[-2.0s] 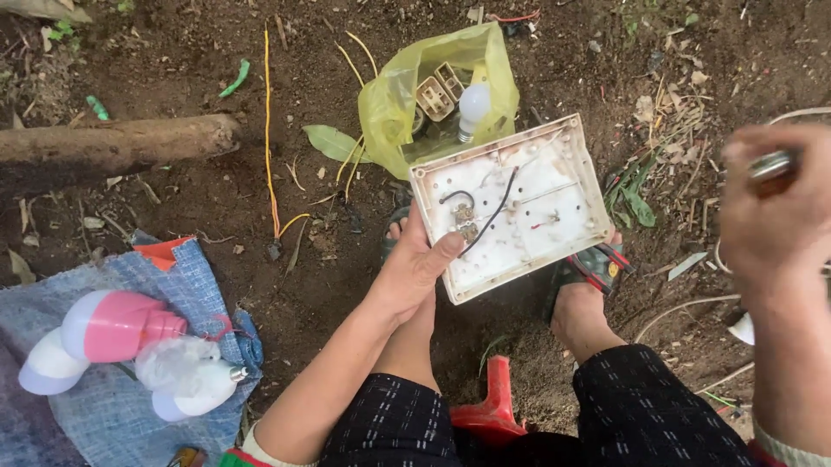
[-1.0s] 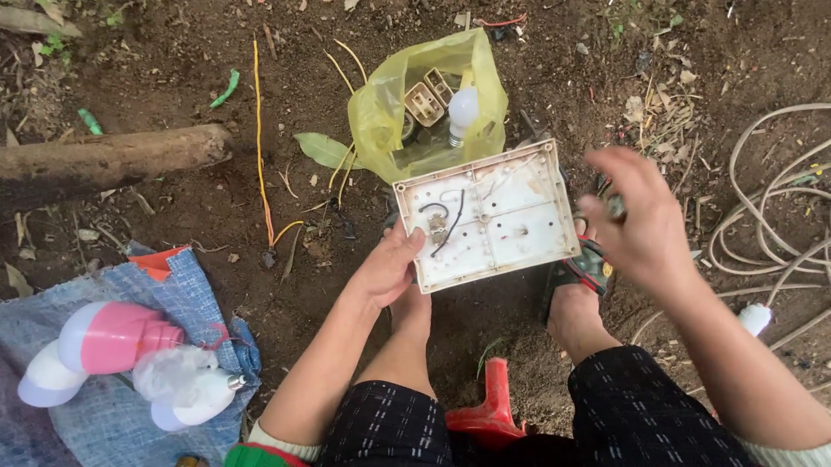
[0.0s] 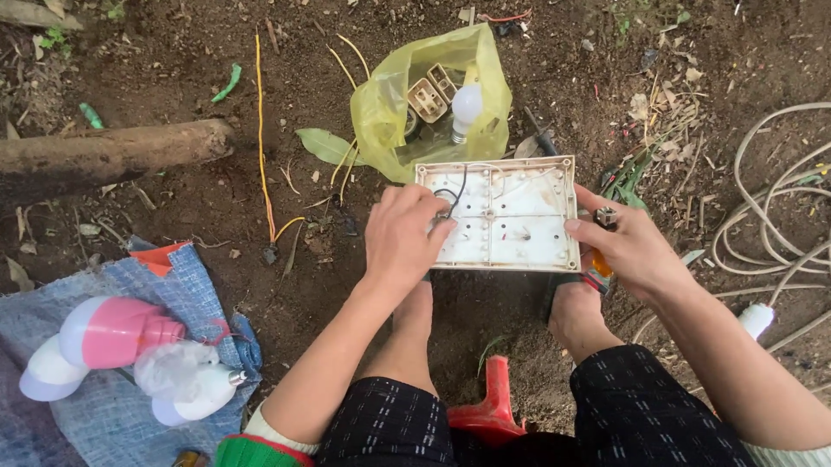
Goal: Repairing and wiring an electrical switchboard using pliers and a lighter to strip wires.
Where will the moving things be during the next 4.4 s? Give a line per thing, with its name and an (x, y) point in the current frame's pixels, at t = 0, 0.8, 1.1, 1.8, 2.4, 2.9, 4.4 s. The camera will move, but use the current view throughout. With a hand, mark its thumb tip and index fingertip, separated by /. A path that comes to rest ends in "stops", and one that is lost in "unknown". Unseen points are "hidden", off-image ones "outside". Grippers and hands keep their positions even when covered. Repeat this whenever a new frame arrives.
white plastic switchboard: (497, 214) (491, 213) (491, 214) (487, 214) (489, 257) (476, 257) (480, 199)
orange lighter: (602, 241) (604, 235) (605, 238) (597, 239) (597, 261) (587, 271) (567, 215)
left hand: (453, 223)/(446, 205) (429, 216)/(435, 209) (435, 220)/(439, 208) (425, 215)/(429, 207) (437, 269)/(443, 226) (434, 245)/(437, 238) (447, 206)/(454, 177)
right hand: (566, 225)/(567, 195) (568, 230)/(575, 179) (568, 232)/(574, 181) (563, 237)/(576, 182) (569, 268)/(571, 208) (560, 268)/(560, 216) (543, 219)/(542, 197)

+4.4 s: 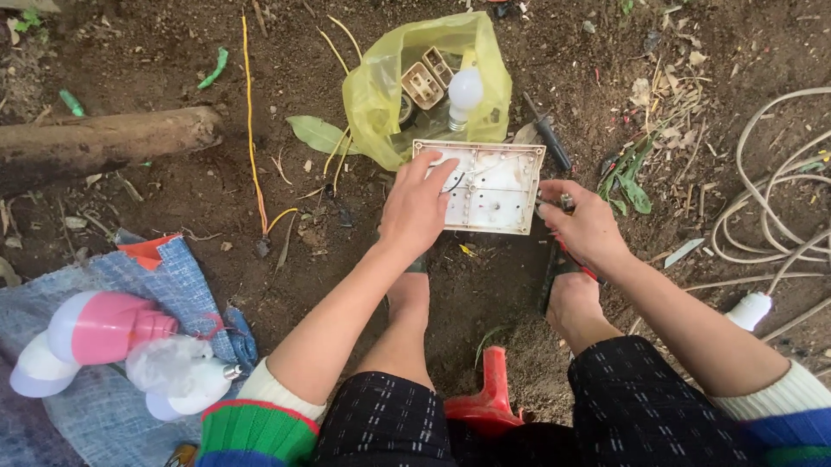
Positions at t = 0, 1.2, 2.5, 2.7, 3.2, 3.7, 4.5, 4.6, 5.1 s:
orange lighter: (567, 204) (575, 213) (564, 225) (560, 226) (558, 229) (558, 228) (558, 177) (553, 182) (555, 187)
left hand: (444, 195)/(451, 164) (440, 210)/(451, 193) (432, 213)/(440, 198) (427, 214)/(437, 200) (427, 217)/(428, 197) (423, 212)/(411, 181) (457, 212)/(459, 210) stops
right hand: (542, 208)/(541, 185) (545, 224)/(558, 218) (540, 229)/(542, 225) (537, 231)/(539, 224) (539, 235)/(536, 227) (536, 234)/(533, 224) (551, 190)/(554, 166) (550, 192)/(556, 164) (493, 204)/(485, 195)

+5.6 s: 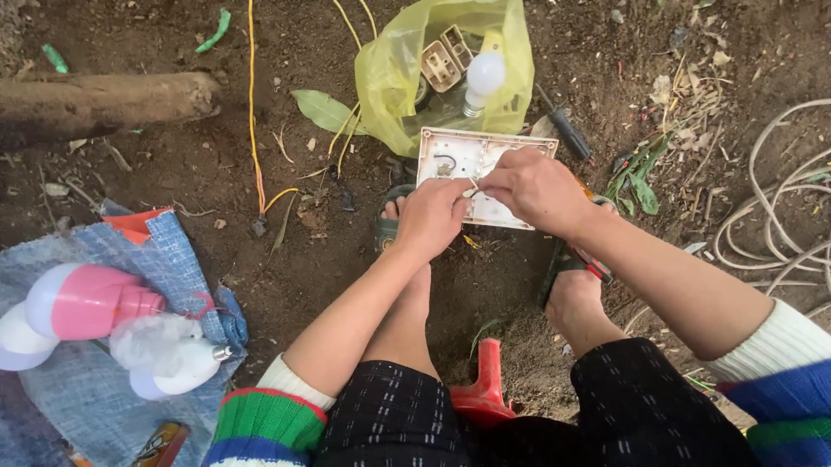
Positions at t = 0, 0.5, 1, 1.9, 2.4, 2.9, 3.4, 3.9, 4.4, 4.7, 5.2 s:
white plastic switchboard: (483, 175) (483, 175) (483, 175) (466, 174) stops
short white wire piece: hidden hidden hidden hidden hidden hidden (516, 221) (466, 194) (452, 194) (452, 196) hidden
left hand: (465, 198)/(472, 188) (445, 201)/(459, 186) (450, 208)/(455, 189) (421, 194)/(425, 187) (427, 198)/(430, 193) (445, 210)/(446, 204) (439, 205)/(447, 203) (435, 203)/(443, 197) (440, 200)/(449, 190) (446, 199)/(446, 198) (447, 199)/(444, 203)
right hand: (488, 192)/(487, 189) (495, 194)/(488, 181) (558, 174)/(551, 161) (591, 185)/(589, 177) (545, 164)/(543, 159) (524, 164)/(533, 172) (510, 209)/(499, 201) (473, 200)/(467, 195) (466, 193)/(461, 192) (465, 194)/(461, 194) (465, 202)/(465, 201)

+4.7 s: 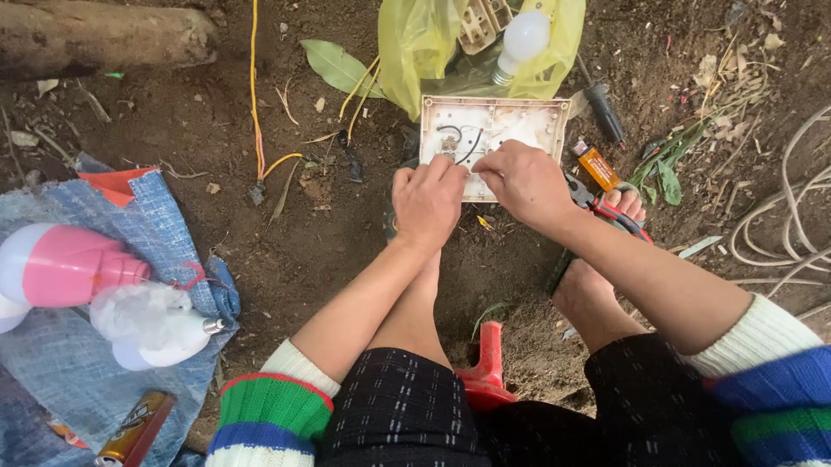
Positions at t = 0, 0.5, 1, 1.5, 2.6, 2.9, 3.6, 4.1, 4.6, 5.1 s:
red and black pliers: (604, 209) (604, 209) (604, 209) (604, 209) (604, 209) (604, 209) (604, 209) (604, 209) (594, 213) (575, 223)
short white wire piece: (470, 173) hidden hidden hidden hidden hidden (474, 208) (467, 217) stops
left hand: (464, 175)/(465, 174) (464, 175)/(460, 179) (465, 170)/(459, 182) (464, 171)/(454, 184) (470, 169)/(465, 180) (468, 173)/(467, 185) (474, 200)/(465, 201) (467, 196)/(467, 195) (466, 196)/(463, 198) (471, 195)/(469, 201)
right hand: (485, 171)/(480, 171) (483, 180)/(483, 178) (484, 181)/(481, 178) (486, 181)/(482, 177) (490, 186)/(487, 184) (488, 191)/(484, 191) (475, 217)/(472, 206) (569, 227)/(569, 220) (584, 249)/(604, 233) (569, 261)/(585, 242)

